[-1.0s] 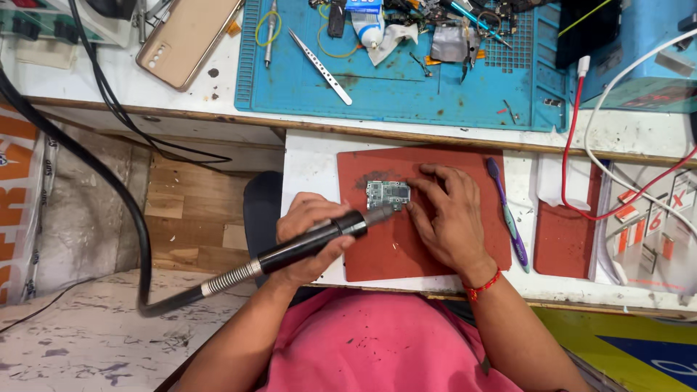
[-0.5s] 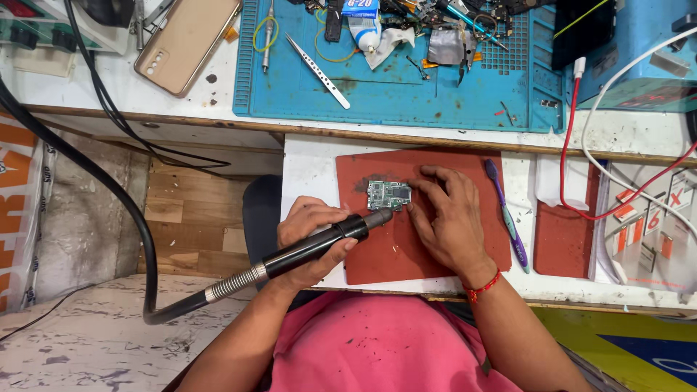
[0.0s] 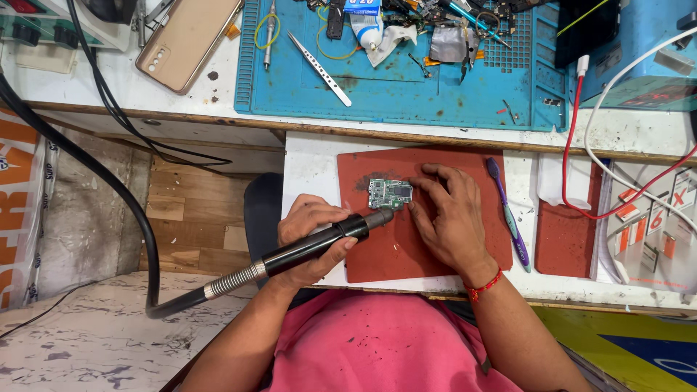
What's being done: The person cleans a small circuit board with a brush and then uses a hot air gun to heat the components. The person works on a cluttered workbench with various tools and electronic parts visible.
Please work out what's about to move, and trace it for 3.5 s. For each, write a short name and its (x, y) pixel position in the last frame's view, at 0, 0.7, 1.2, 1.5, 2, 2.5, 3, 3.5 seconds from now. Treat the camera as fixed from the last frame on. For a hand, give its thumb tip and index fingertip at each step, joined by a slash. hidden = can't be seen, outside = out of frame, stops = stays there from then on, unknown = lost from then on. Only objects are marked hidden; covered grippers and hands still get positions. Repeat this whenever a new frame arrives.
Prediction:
black hot air gun: (316, 244) (310, 241) (303, 232) (307, 243) (334, 237) outside (107, 12) (109, 16)
small green circuit board: (390, 193) (401, 188) (400, 190) (397, 190) (400, 189) (400, 189) (400, 189) (411, 188)
left hand: (357, 241)/(347, 218) (347, 230)/(334, 208) (345, 227)/(333, 211) (352, 234)/(340, 216) (314, 249)/(314, 234) (40, 44)/(80, 29) (93, 47)/(146, 53) (393, 199)/(386, 164)
right hand: (413, 205)/(413, 180) (420, 200)/(424, 174) (409, 209)/(413, 175) (408, 210)/(413, 173) (377, 230)/(360, 194) (432, 258)/(459, 222) (440, 259)/(450, 237) (512, 219)/(514, 208)

